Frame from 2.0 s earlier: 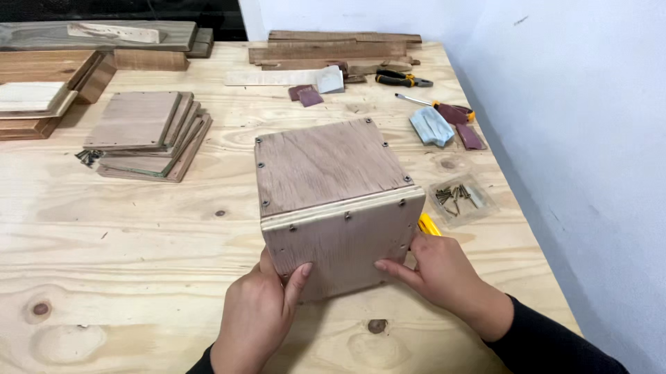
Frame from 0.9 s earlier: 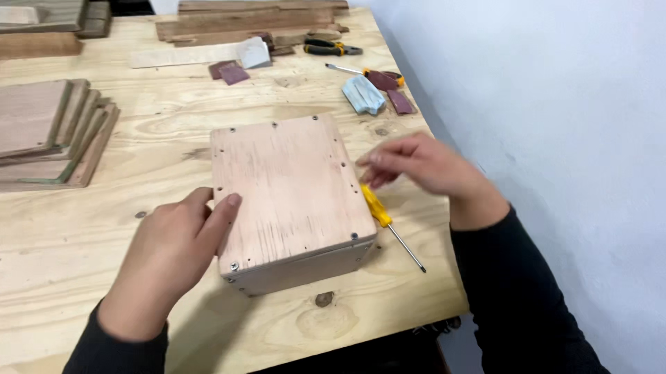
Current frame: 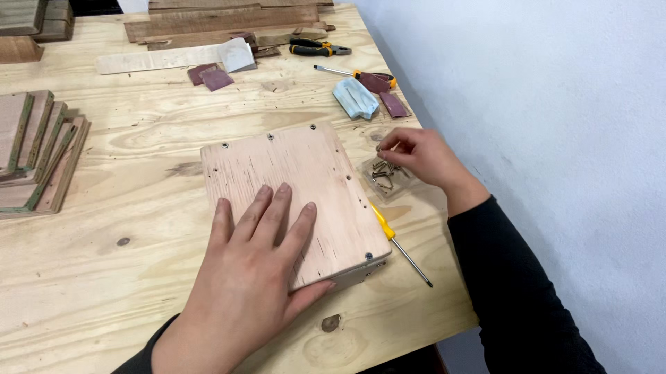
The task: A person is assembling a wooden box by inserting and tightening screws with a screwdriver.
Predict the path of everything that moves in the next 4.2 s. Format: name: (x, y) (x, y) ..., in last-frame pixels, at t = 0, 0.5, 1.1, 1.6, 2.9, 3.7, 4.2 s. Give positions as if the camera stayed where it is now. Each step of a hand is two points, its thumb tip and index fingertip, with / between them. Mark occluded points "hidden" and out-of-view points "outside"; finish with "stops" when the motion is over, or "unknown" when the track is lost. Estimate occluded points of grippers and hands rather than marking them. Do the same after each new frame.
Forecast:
plywood box: (295, 206) (295, 206) (295, 206) (295, 206) (275, 218) (279, 201) (279, 211)
metal screw: (379, 153) (349, 175) (351, 178) (339, 160) stops
left hand: (332, 283)/(310, 209) (334, 285)/(307, 212) (338, 282)/(309, 212) (322, 282)/(298, 227) (292, 300)/(302, 262) (301, 324)/(297, 260) (252, 303)/(237, 263)
right hand: (380, 156)/(383, 153) (349, 169)/(347, 164) (364, 185)/(348, 181) (400, 168)/(392, 162) (212, 192)/(210, 187) (308, 137)/(291, 109) (375, 166)/(375, 163)

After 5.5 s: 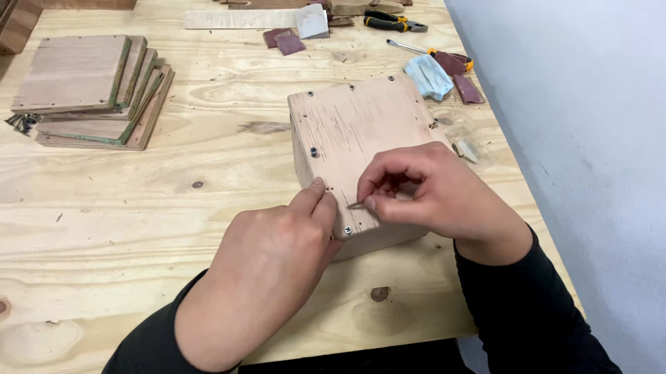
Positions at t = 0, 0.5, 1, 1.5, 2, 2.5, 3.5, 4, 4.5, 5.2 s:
metal screw: (356, 206) (306, 101) (306, 107) (307, 110) (305, 117) (308, 106) stops
metal screw: hidden hidden hidden hidden hidden hidden (460, 105) (453, 149) (454, 146) (448, 144)
left hand: (337, 240)/(317, 217) (311, 243)/(329, 195) (311, 255)/(331, 205) (313, 259)/(331, 209) (311, 257)/(330, 207) (346, 262)/(332, 196) (353, 255)/(336, 202) (353, 252)/(334, 205) stops
right hand: (366, 205)/(363, 203) (304, 87)/(304, 98) (307, 93)/(304, 103) (301, 100)/(308, 110) (302, 106)/(320, 118) (521, 69)/(498, 75) (464, 99)/(460, 105) (450, 136)/(453, 148) (449, 134)/(472, 146) (454, 120)/(464, 131)

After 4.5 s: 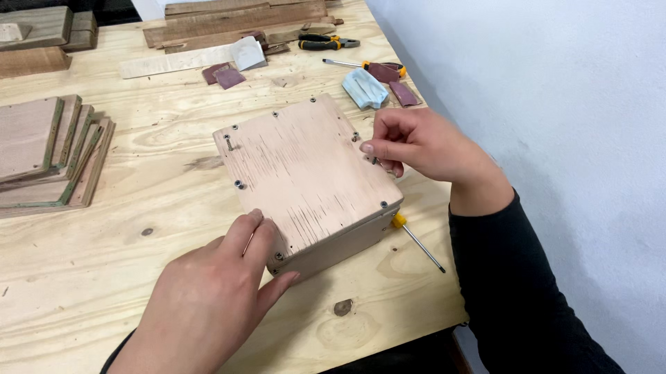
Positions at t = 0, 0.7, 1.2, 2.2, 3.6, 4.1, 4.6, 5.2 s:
metal screw: hidden hidden hidden hidden hidden hidden (270, 212) (248, 218)
left hand: (292, 273)/(263, 237) (292, 273)/(264, 235) (291, 272)/(262, 234) (297, 273)/(262, 243) (289, 273)/(260, 244) (291, 283)/(260, 252) (299, 282)/(259, 270) (300, 282)/(256, 267)
right hand: (364, 148)/(386, 155) (379, 131)/(391, 139) (388, 153)/(387, 157) (339, 107)/(337, 102) (393, 151)/(392, 157) (402, 148)/(401, 156) (271, 215)/(267, 206) (254, 215)/(252, 216)

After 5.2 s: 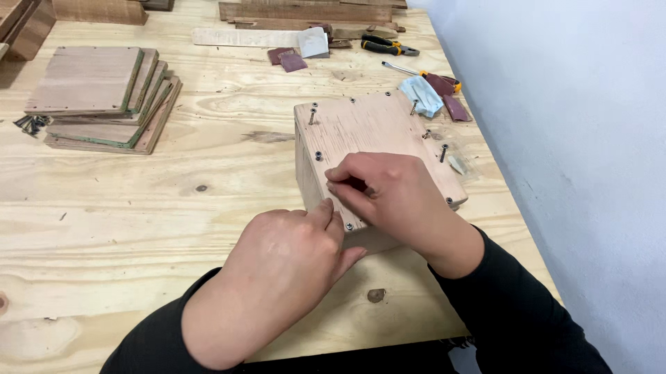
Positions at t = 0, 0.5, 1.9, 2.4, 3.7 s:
yellow-handled screwdriver: (448, 223) (448, 223) (448, 223) (446, 221) (345, 35)
right hand: (337, 185)/(336, 185) (393, 209)/(394, 209) (446, 260)/(461, 244) (431, 227)/(435, 210) (366, 11)/outside

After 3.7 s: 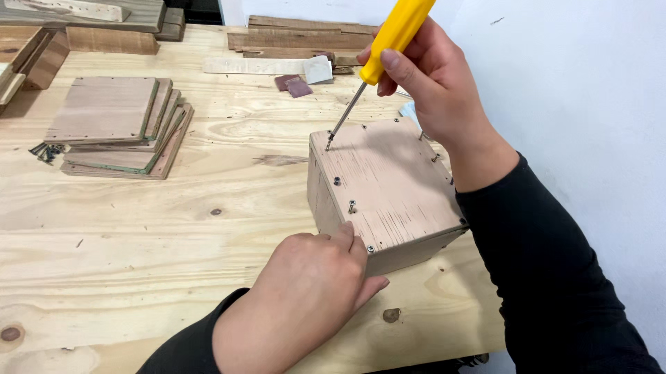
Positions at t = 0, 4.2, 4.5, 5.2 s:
yellow-handled screwdriver: (370, 75) (354, 36) (357, 54) (353, 39)
left hand: (386, 284)/(344, 264) (367, 34)/(379, 32) (361, 26)/(387, 35) (370, 37)/(360, 46)

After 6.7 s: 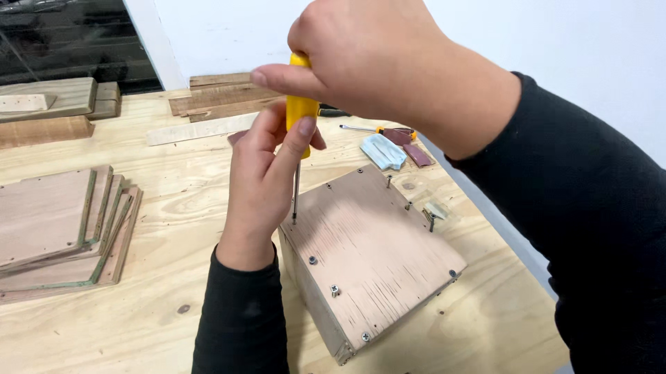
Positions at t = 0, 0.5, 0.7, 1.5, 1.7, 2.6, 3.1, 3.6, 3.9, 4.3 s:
plywood box: (367, 260) (367, 260) (367, 260) (367, 260) (367, 260) (374, 267) (414, 266) stops
yellow-handled screwdriver: (300, 145) (297, 148) (291, 152) (297, 158) (298, 139) (307, 134) (351, 135) (377, 142) (389, 147) (352, 158)
left hand: (306, 117)/(314, 116) (302, 121)/(312, 131) (293, 125)/(315, 125) (296, 134)/(330, 126) (319, 136)/(318, 117) (326, 128)/(319, 128) (369, 134)/(364, 131) (390, 143)/(400, 126) (405, 157)/(411, 140) (372, 147)/(379, 170)
right hand: (265, 73)/(332, 74) (269, 88)/(331, 75) (302, 96)/(279, 78) (311, 114)/(306, 94) (292, 103)/(339, 72) (332, 228)/(339, 187) (390, 143)/(387, 53) (385, 116)/(379, 110) (392, 137)/(418, 105) (327, 131)/(359, 115)

